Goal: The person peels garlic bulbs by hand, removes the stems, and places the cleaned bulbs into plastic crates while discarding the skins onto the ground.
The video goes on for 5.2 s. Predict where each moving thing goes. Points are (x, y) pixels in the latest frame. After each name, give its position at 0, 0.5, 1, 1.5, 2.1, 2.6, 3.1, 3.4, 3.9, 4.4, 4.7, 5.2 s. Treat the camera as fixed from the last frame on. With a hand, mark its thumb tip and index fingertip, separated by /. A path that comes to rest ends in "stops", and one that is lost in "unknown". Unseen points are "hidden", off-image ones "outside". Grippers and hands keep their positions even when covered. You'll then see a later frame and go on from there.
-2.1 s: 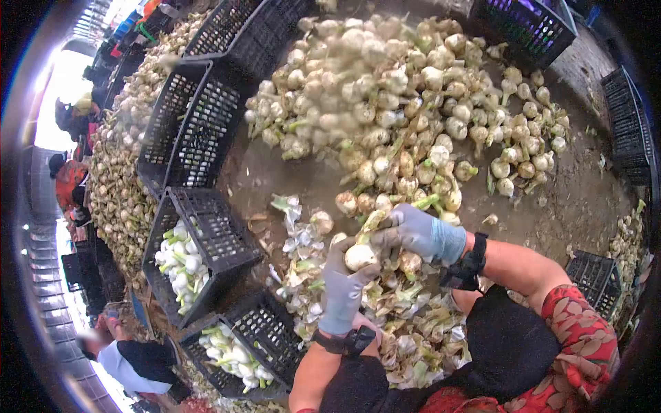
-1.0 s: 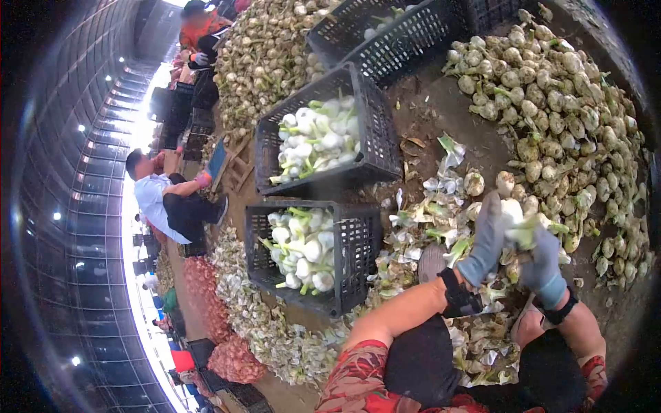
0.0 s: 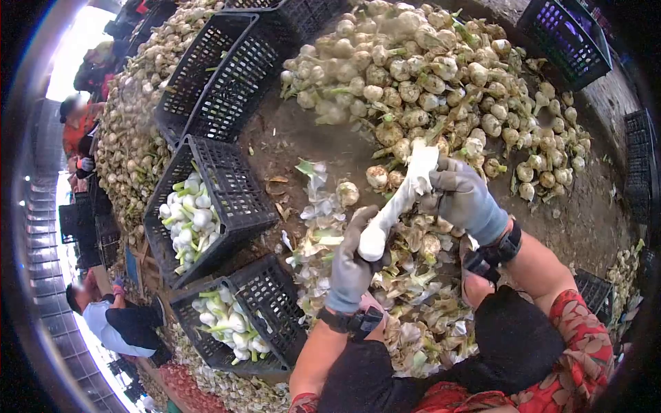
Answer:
small garlic bulb with green stem: (372, 245) (362, 221) (384, 175) (351, 199) hidden hidden hidden hidden hidden hidden hidden hidden
garlic bulb with long green stem: (433, 196) (433, 196) (433, 196) (433, 196) (387, 227) (383, 231) (382, 234) (371, 226) (368, 228) (359, 233) (309, 227) (302, 230)
left hand: (376, 241)/(380, 218) (359, 229)/(358, 210) (407, 191)/(393, 170) (360, 210)/(347, 193) (400, 241)/(366, 206) (395, 236)/(379, 213) (363, 219)/(399, 227) (391, 234)/(368, 206) (372, 229)/(382, 207) (349, 220)/(362, 211) (285, 220)/(315, 216) (270, 226)/(296, 217)
right hand: (425, 188)/(417, 194) (406, 261)/(403, 252) (442, 285)/(432, 277) (453, 198)/(454, 189) (402, 218)/(401, 207) (396, 221)/(393, 226) (411, 217)/(397, 208) (399, 227)/(392, 221) (405, 238)/(394, 229) (437, 201)/(434, 195) (441, 318)/(424, 298) (381, 322)/(374, 310)

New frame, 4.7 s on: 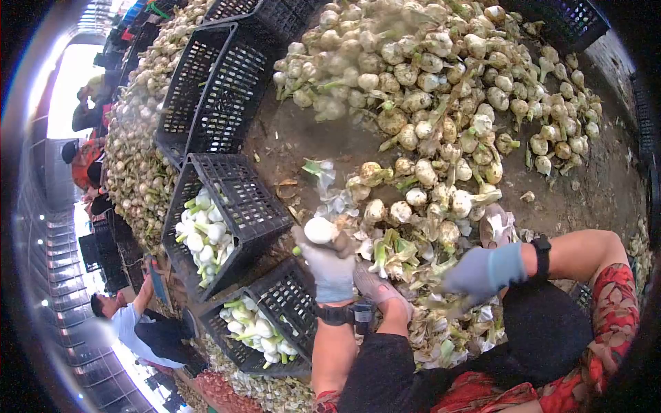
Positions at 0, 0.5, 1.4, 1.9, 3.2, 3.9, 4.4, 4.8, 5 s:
brownish garlic bulb with green stem: (370, 172) (370, 172) (385, 216) (395, 227) (370, 237) (373, 243) (376, 234) stops
left hand: (294, 227)/(323, 219) (278, 237)/(304, 224) (408, 223)/(376, 194) (375, 223)/(399, 205) (346, 223)/(361, 207) (354, 227)/(371, 226) (352, 224)/(372, 214) stops
right hand: (461, 311)/(443, 291) (396, 324)/(389, 312) (385, 204)/(388, 198) (414, 216)/(407, 208) (442, 226)/(438, 215) (420, 193)/(421, 183) (394, 205)/(401, 195) (385, 227)/(386, 226) (389, 226)/(387, 221)

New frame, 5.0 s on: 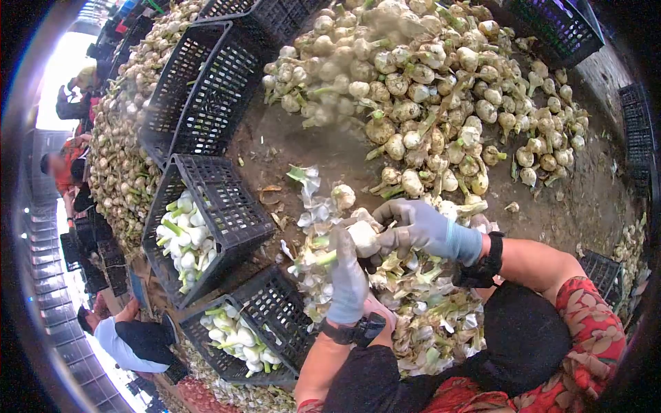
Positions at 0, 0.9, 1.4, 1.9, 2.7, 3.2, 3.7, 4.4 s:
brownish garlic bulb with green stem: (362, 240) (365, 253) (184, 267) hidden hidden hidden hidden hidden
round garlic bulb with short stem: (342, 196) (342, 196) (342, 196) (342, 196) (345, 191) (383, 225) (379, 236) (379, 238)
left hand: (339, 232)/(360, 224) (351, 248)/(356, 229) (183, 278)/(192, 250) (368, 231)/(374, 222) (361, 199)/(348, 180) (404, 229)/(384, 203) (408, 243)/(378, 213) (397, 237)/(367, 213)
right hand: (379, 235)/(376, 230) (396, 207)/(397, 198) (379, 269)/(366, 238) (375, 222)/(358, 218) (391, 222)/(391, 185) (398, 214)/(390, 209) (392, 225)/(381, 215) (399, 221)/(396, 217)

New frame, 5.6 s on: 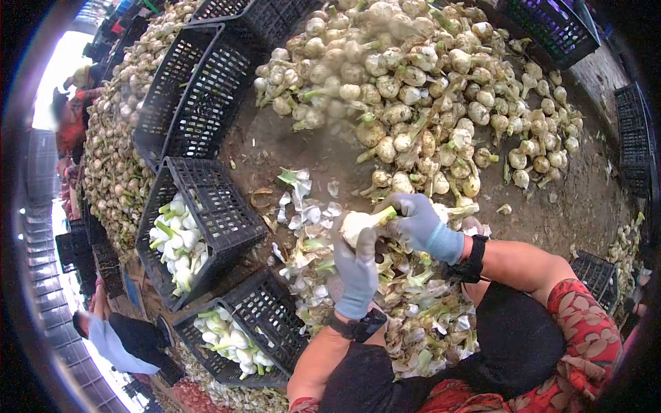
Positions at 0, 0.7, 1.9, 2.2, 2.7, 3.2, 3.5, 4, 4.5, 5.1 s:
round garlic bulb with short stem: (358, 228) (373, 240) (367, 257) (373, 259) (372, 252) (359, 261) (334, 274) (334, 275) (343, 267) (336, 260)
left hand: (361, 230)/(351, 215) (380, 251)/(372, 219) (375, 266)/(366, 230) (374, 270)/(371, 234) (377, 262)/(363, 229) (351, 249)/(355, 228) (319, 264)/(338, 223) (319, 261)/(345, 223) (325, 251)/(333, 224) (325, 259)/(322, 233)
right hand: (384, 223)/(377, 213) (390, 218)/(383, 212) (377, 262)/(382, 245) (391, 244)/(385, 244) (391, 244)/(390, 236) (393, 226)/(393, 220) (417, 257)/(405, 248) (362, 274)/(355, 266) (353, 283)/(353, 243) (358, 262)/(353, 246)

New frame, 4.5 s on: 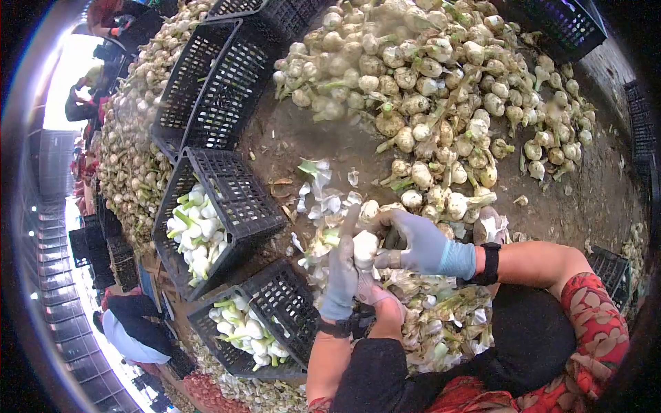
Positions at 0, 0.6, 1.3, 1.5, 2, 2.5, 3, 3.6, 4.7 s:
large garlic bulb with green stem: (421, 174) (421, 174) (421, 174) (421, 174) (421, 174) (413, 170) (396, 212) (416, 234) (398, 237)
left hand: (347, 234)/(355, 209) (347, 242)/(344, 217) (349, 247)/(357, 219) (348, 248)/(357, 220) (346, 244)/(356, 220) (225, 323)/(221, 314) (419, 227)/(381, 191) (433, 244)/(403, 209) (377, 231)/(389, 210)
right hand: (374, 266)/(375, 227) (380, 243)/(375, 228) (380, 234)/(381, 235) (380, 233)/(383, 236) (396, 249)/(393, 240) (425, 184)/(409, 164) (390, 207)/(393, 182) (439, 223)/(422, 222) (418, 228)/(405, 212)

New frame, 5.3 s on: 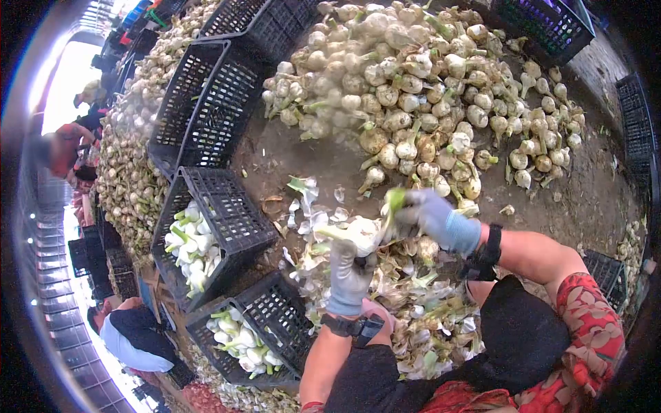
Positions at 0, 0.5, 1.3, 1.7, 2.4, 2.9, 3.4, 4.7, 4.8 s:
large garlic bulb with green stem: (360, 236) (358, 238) (355, 251) (331, 248) (332, 252) (339, 257) (272, 288) hidden hidden
garlic bulb with dry stem: hidden hidden hidden (376, 230) (376, 230) (376, 230) (376, 230) (376, 246) (374, 247)
left hand: (346, 242)/(356, 223) (336, 249)/(350, 223) (334, 240)/(351, 230) (318, 242)/(341, 231) (313, 247)/(341, 237) (319, 251)/(341, 239) (254, 293)/(268, 275) (400, 252)/(367, 231) (396, 253)/(367, 230)
right hand: (396, 219)/(388, 214) (395, 266)/(383, 227) (384, 231)/(358, 214) (412, 328)/(389, 324) (397, 295)/(386, 288) (370, 255)/(372, 239) (416, 263)/(404, 241) (390, 233)/(387, 238) (392, 237)/(389, 240)

